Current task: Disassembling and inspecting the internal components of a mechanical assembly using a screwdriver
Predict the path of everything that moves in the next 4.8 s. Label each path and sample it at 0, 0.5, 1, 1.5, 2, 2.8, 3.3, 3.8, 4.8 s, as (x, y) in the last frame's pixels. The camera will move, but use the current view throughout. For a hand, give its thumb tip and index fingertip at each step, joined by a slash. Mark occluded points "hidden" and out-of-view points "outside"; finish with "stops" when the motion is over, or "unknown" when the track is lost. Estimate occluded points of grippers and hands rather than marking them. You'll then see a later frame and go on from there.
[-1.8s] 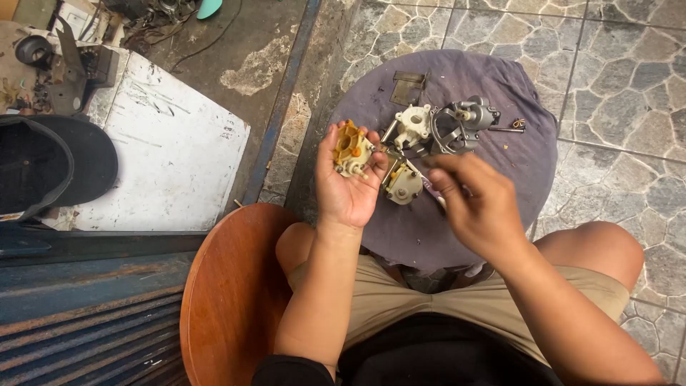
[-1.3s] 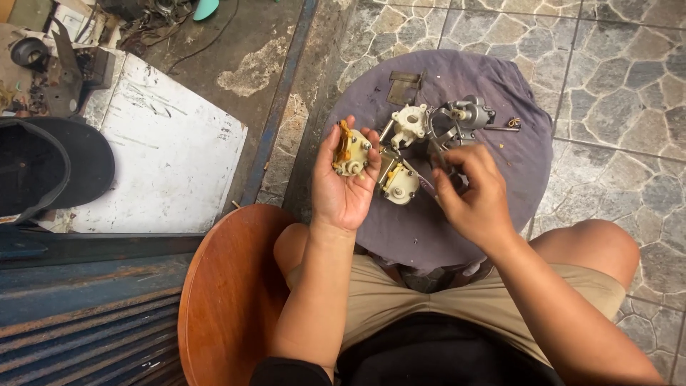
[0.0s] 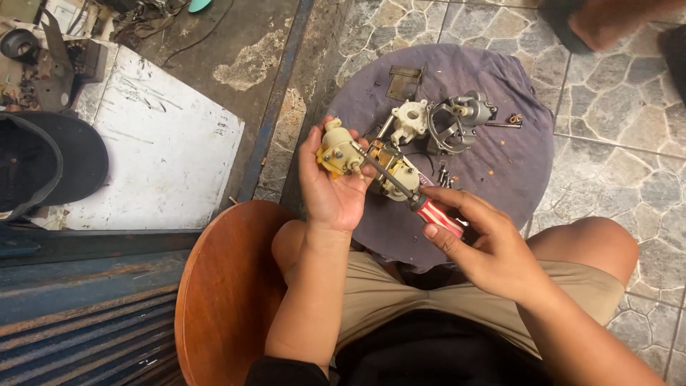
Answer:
cream plastic gearbox with yellow lever: (339, 150) (336, 145) (337, 145) (340, 141) (339, 137) (340, 136) (340, 131) (337, 134) (346, 139)
screwdriver with stars-and-stripes handle: (418, 202) (415, 199) (413, 206) (410, 209) (408, 214) (409, 220) (414, 201) (414, 200) (406, 184)
left hand: (313, 130)/(331, 120) (316, 135)/(333, 115) (312, 121)/(333, 120) (313, 115)/(329, 118) (312, 115)/(329, 117) (313, 120)/(331, 115) (317, 117)/(331, 115) (312, 118)/(324, 117) (320, 125)/(332, 122)
right hand: (428, 227)/(424, 188) (429, 231)/(427, 195) (430, 224)/(419, 200) (429, 224)/(416, 203) (436, 223)/(414, 220) (428, 232)/(410, 218) (429, 217)/(423, 194) (423, 211)/(422, 197) (412, 196)/(414, 188)

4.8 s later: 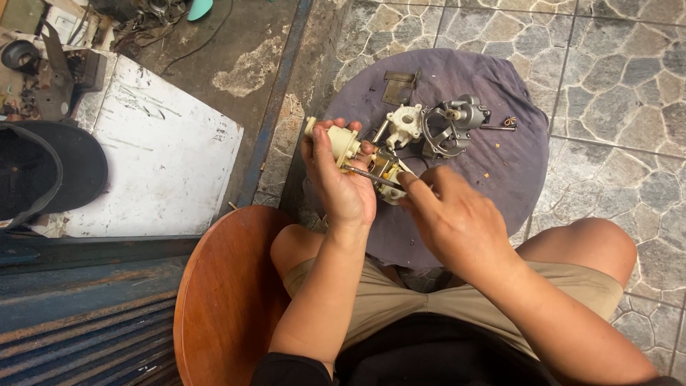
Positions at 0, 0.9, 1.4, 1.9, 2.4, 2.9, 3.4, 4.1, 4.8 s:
cream plastic gearbox with yellow lever: (341, 144) (341, 148) (344, 150) (344, 150) (344, 149) (342, 147) (333, 161) (342, 162) (343, 154)
screwdriver with stars-and-stripes handle: (401, 188) (435, 193) (437, 183) (438, 190) (436, 188) (441, 161) (445, 153) (442, 159) (426, 165)
left hand: (316, 130)/(327, 127) (317, 139)/(327, 135) (318, 142)/(328, 138) (320, 143)/(329, 138) (321, 144)/(328, 137) (319, 143)/(334, 127) (307, 154)/(332, 136) (313, 157)/(336, 132) (316, 151)/(336, 133)
right hand: (407, 199)/(410, 192) (396, 184)/(396, 182) (399, 171)/(404, 179) (385, 176)/(386, 177) (385, 170)/(394, 180) (415, 152)/(421, 148) (441, 145)/(447, 128) (441, 149)/(441, 134) (428, 177)/(427, 164)

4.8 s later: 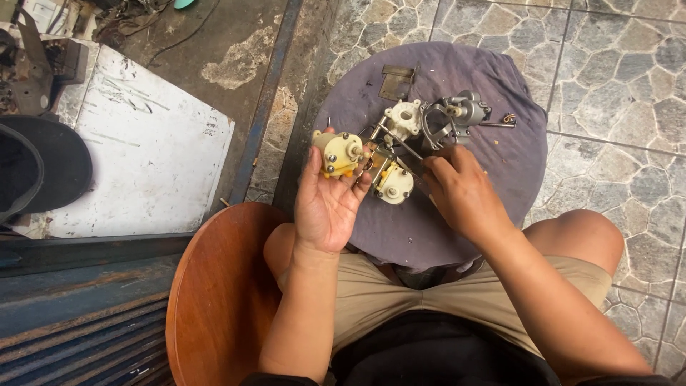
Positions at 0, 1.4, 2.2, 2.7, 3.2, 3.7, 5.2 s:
cream plastic gearbox with yellow lever: (340, 153) (343, 153) (335, 144) stops
screwdriver with stars-and-stripes handle: (424, 164) (428, 168) (412, 194) (413, 197) (412, 197) (414, 198) (417, 193)
left hand: (312, 150)/(332, 131) (334, 152)/(331, 133) (321, 134)/(328, 123) (328, 135)/(330, 123) (321, 133)/(330, 119) (323, 132)/(332, 120) (327, 136)/(331, 124)
right hand: (426, 176)/(425, 162) (436, 191)/(446, 172) (432, 217)/(426, 195) (433, 218)/(425, 199) (434, 215)/(424, 200) (437, 218)/(424, 204) (424, 208)/(429, 186)

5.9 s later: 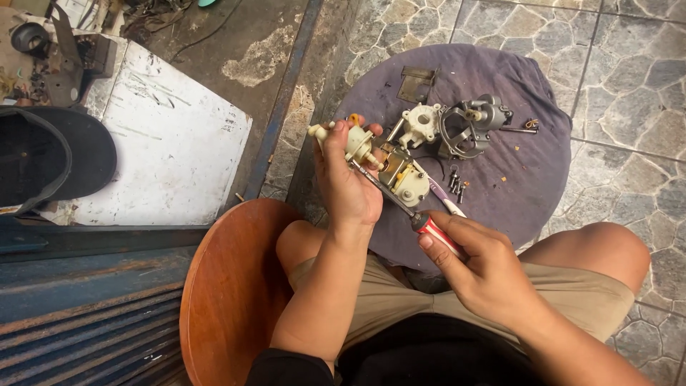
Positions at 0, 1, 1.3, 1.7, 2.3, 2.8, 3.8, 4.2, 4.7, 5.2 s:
cream plastic gearbox with yellow lever: (353, 142) (354, 138) (339, 143) (342, 151) (345, 152) (345, 154) (337, 149) (334, 148) (341, 139) (341, 148)
screwdriver with stars-and-stripes handle: (419, 221) (431, 199) (462, 191) (434, 199) (430, 203) (430, 201) (416, 217) (416, 213) (422, 200) (450, 172)
left hand: (339, 126)/(342, 128) (340, 124)/(347, 125) (309, 125)/(336, 125) (310, 131)/(332, 132) (334, 138)/(332, 138) (343, 139)/(333, 138) (313, 129)/(334, 130) (314, 130)/(327, 133) (318, 123)/(329, 128) (322, 148)/(327, 137)
right hand: (424, 240)/(423, 232) (437, 204)/(438, 181) (458, 217)/(467, 187) (442, 222)/(435, 203) (441, 224)/(432, 208) (442, 225)/(437, 198) (431, 234)/(424, 211) (431, 230)/(421, 220) (427, 221)/(430, 190) (460, 195)/(467, 171)

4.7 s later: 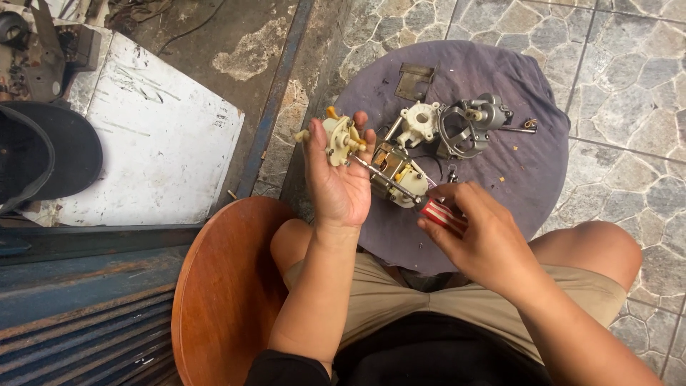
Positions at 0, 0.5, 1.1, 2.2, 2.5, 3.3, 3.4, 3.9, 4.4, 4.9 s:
cream plastic gearbox with yellow lever: (339, 139) (339, 148) (373, 163) (387, 181) (386, 178) (394, 192) (390, 191) (402, 160) (398, 153) (396, 165)
screwdriver with stars-and-stripes handle: (423, 204) (450, 173) (447, 170) (450, 161) stops
left hand: (315, 122)/(326, 128) (319, 149)/(324, 137) (360, 171)/(353, 151) (399, 207)/(367, 176) (406, 204)/(365, 144) (410, 227)/(378, 162) (404, 221)/(372, 156) (415, 189)/(381, 136) (393, 165)/(382, 125) (403, 193)/(375, 144)
right hand: (427, 223)/(430, 192) (459, 196)/(467, 171) (435, 177)/(438, 173) (412, 189)/(412, 191) (415, 201)/(416, 182) (421, 195)/(420, 193) (417, 205)/(418, 198) (433, 170)/(432, 162) (424, 178)/(423, 185) (418, 183)/(424, 175)

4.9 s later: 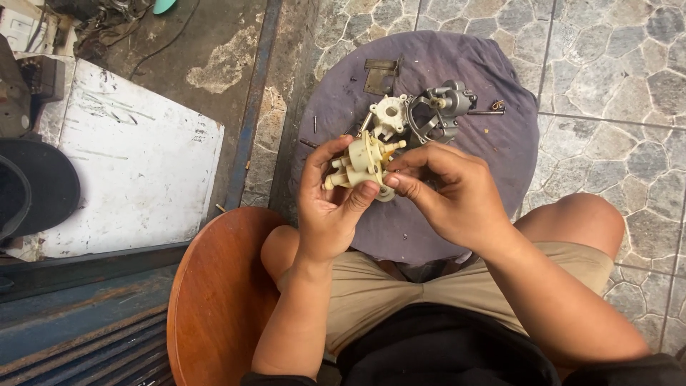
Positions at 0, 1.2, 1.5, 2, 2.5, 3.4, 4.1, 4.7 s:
cream plastic gearbox with yellow lever: (364, 161) (374, 182) (373, 182) (372, 179) (356, 159) (373, 185) (380, 189) (387, 154)
left hand: (375, 188)/(343, 142) (389, 208)/(362, 171) (388, 206)/(362, 171) (389, 204)/(361, 167) (360, 181)/(332, 143) (385, 210)/(371, 175) (391, 207)/(381, 182) (402, 175)/(376, 130)
right hand: (387, 176)/(391, 168) (385, 175)/(390, 168) (385, 172)/(389, 168) (386, 167)/(388, 165) (412, 156)/(412, 148) (391, 174)/(392, 175) (398, 177)/(399, 175) (411, 146)/(413, 150)

